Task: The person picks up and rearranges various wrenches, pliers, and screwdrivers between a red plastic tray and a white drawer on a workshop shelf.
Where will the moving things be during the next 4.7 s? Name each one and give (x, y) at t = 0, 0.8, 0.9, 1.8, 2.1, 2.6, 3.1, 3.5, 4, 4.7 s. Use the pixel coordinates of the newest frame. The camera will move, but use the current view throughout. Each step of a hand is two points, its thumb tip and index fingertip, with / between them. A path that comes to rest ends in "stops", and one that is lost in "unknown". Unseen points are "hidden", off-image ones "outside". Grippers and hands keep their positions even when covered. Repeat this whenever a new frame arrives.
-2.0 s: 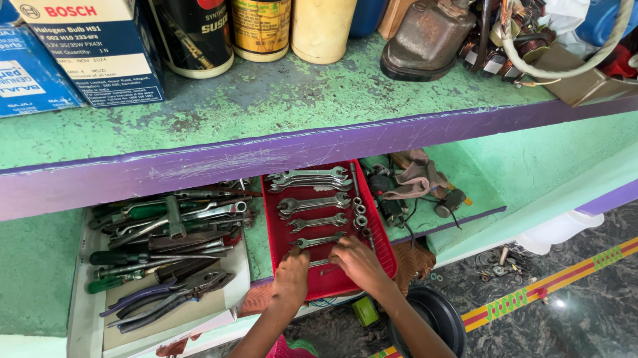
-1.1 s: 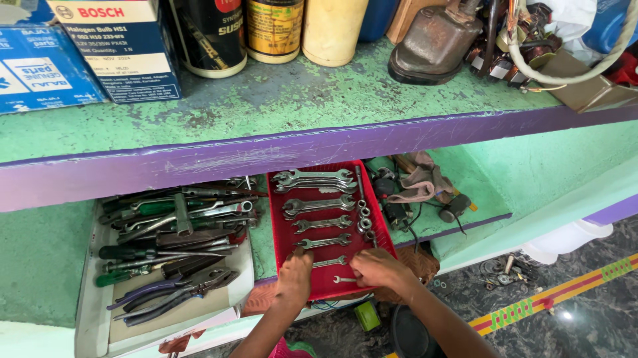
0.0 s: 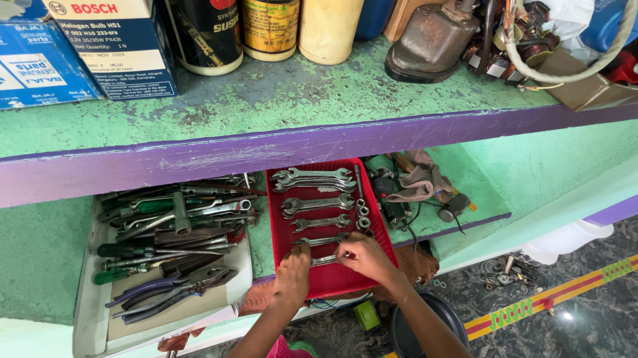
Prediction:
purple-handled pliers: (159, 286) (159, 286) (159, 286) (159, 286) (159, 286) (157, 286) (175, 276) (228, 243) (339, 236) (330, 280)
left hand: (299, 269)/(301, 244) (302, 279)/(302, 257) (301, 274)/(303, 257) (318, 246)/(314, 245) (241, 270)/(239, 262) (163, 310)/(154, 295) (160, 285)/(152, 281) (211, 268)/(203, 263) (321, 266)/(316, 253) (291, 253)/(291, 244)
right hand: (339, 260)/(341, 256) (334, 264)/(335, 254) (334, 263)/(333, 255) (328, 244)/(332, 234) (272, 256)/(273, 249) (249, 274)/(250, 269) (252, 277)/(253, 271) (244, 284)/(266, 225) (326, 249)/(328, 221) (341, 290)/(334, 269)

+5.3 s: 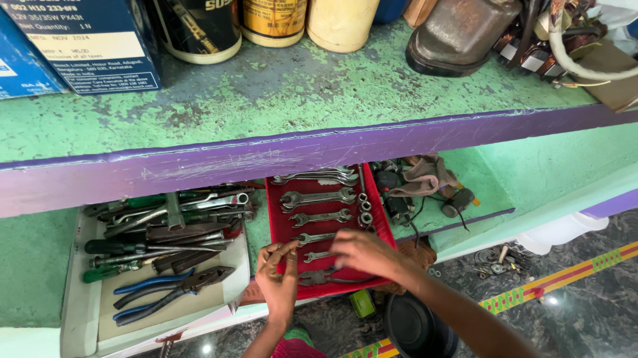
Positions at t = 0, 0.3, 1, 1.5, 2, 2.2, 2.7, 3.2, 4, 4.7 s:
small steel socket: hidden hidden hidden hidden hidden hidden hidden hidden (371, 232) (384, 227)
right hand: (336, 267)/(333, 253) (336, 258)/(335, 246) (333, 254)/(330, 247) (340, 253)/(331, 248) (326, 238)/(326, 227) (324, 242)/(319, 230) (327, 238)/(321, 228) (326, 237)/(321, 225) (384, 195)/(379, 189) (388, 230)/(389, 217)

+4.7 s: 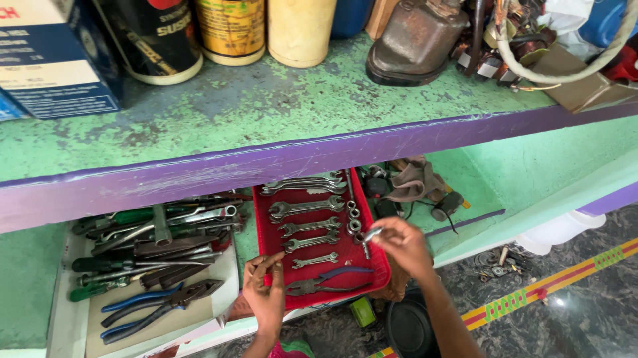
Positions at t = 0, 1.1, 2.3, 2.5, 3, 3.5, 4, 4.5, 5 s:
small steel socket: (372, 235) (360, 247) stops
left hand: (278, 264)/(280, 253) (278, 263)/(282, 253) (339, 223)/(343, 220) (340, 223)/(344, 219) (338, 222)/(347, 218) (339, 208)/(345, 206) (341, 206)/(345, 205) (306, 245)/(304, 227) (212, 288)/(212, 276)
right hand: (376, 238)/(376, 226) (360, 251)/(358, 243) (370, 249)/(366, 229) (370, 249)/(366, 229) (372, 249)/(367, 228) (382, 252)/(377, 233) (383, 252)/(376, 234) (351, 249)/(345, 237) (254, 290)/(248, 279)

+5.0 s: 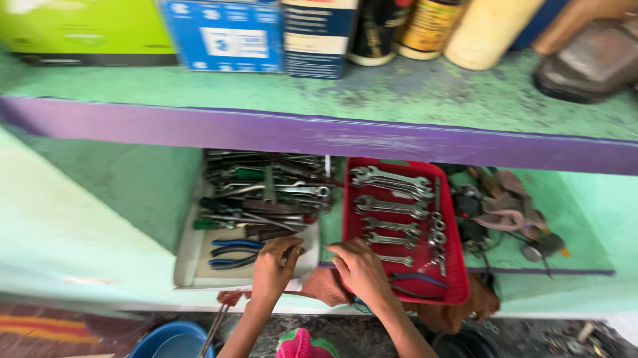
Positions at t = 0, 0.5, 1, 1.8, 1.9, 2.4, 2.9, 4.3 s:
dark-handled pliers: (244, 256) (243, 257) (285, 223) (394, 268) (390, 269) (377, 270) stops
blue-handled pliers: (249, 252) (249, 252) (249, 252) (249, 252) (249, 252) (249, 252) (249, 252) (299, 246)
left hand: (298, 249)/(299, 239) (236, 272)/(232, 258) (271, 240)/(264, 230) (346, 269)/(357, 250) (343, 270)/(356, 250) (339, 274)/(353, 253) (297, 252)/(302, 243) (301, 262)/(296, 237)
right hand: (333, 259)/(330, 248) (267, 262)/(260, 245) (288, 230)/(304, 199) (395, 277)/(392, 251) (392, 280)/(387, 256) (382, 273)/(380, 257) (377, 241)/(372, 233) (400, 256)/(398, 246)

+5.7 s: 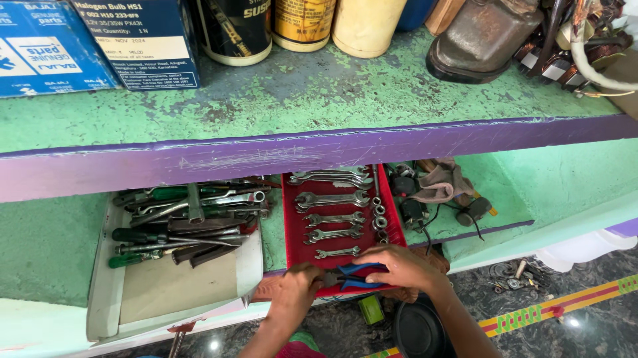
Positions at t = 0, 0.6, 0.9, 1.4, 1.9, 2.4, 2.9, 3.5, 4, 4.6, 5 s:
dark steel chisel: (212, 255) (212, 255) (212, 255) (195, 261) (200, 280) (198, 292) (166, 300) (163, 300) (165, 283) (168, 291) (168, 291)
dark steel chisel: (192, 253) (192, 253) (192, 253) (178, 258) (183, 267) (170, 283) (155, 298) (156, 297) (160, 280) (168, 285) (168, 285)
bunch of green-handled screwdrivers: (153, 246) (153, 246) (153, 246) (153, 246) (153, 246) (153, 246) (153, 246) (153, 246) (153, 246) (163, 250) (167, 256)
long steel bolt: (179, 243) (179, 243) (179, 243) (179, 243) (179, 243) (179, 243) (179, 243) (179, 243) (179, 243) (180, 252) (183, 256)
left hand: (320, 281)/(322, 273) (311, 280)/(312, 274) (252, 270)/(249, 262) (168, 273)/(164, 252) (167, 276)/(170, 260) (150, 300)/(146, 280) (143, 318)/(129, 277) (137, 320)/(136, 300) (144, 298)/(139, 275) (106, 288)/(117, 264) (113, 289)/(132, 271)
right hand: (367, 284)/(354, 262) (333, 253)/(326, 238) (250, 265)/(244, 254) (207, 278)/(199, 257) (200, 288)/(196, 272) (200, 304)/(196, 288) (166, 311)/(161, 294) (168, 309)/(160, 291) (169, 291)/(160, 273) (209, 247)/(201, 242) (209, 252)/(202, 247)

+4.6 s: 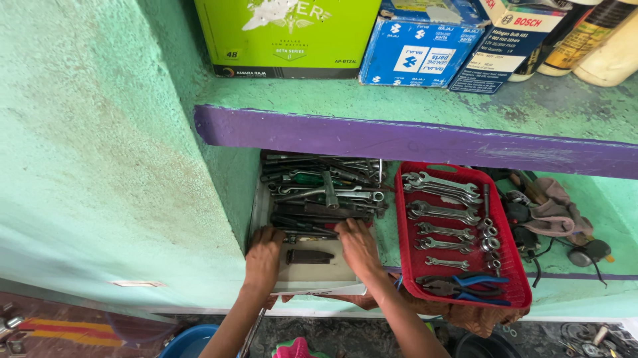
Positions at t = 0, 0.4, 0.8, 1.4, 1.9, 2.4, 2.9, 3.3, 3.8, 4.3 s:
bunch of green-handled screwdrivers: (297, 231) (301, 236) (297, 239) (299, 240) (309, 235) (375, 252) (404, 265) (399, 256) stops
long steel bolt: (311, 235) (313, 239) (307, 243) (307, 244) stops
left hand: (269, 249)/(280, 232) (271, 251)/(287, 241) (264, 255)/(274, 228) (267, 255)/(280, 232) (288, 249)/(290, 233) (371, 262)/(372, 239) (408, 275)/(413, 254) (419, 264)/(413, 248) (418, 266)/(407, 251) (418, 265)/(408, 251)
right hand: (346, 235)/(340, 230) (350, 239)/(346, 233) (337, 239)/(333, 234) (348, 242)/(337, 231) (360, 245)/(348, 226) (428, 261)/(423, 251) (473, 248)/(462, 241) (471, 251)/(471, 243) (455, 227)/(452, 209) (445, 223)/(440, 215)

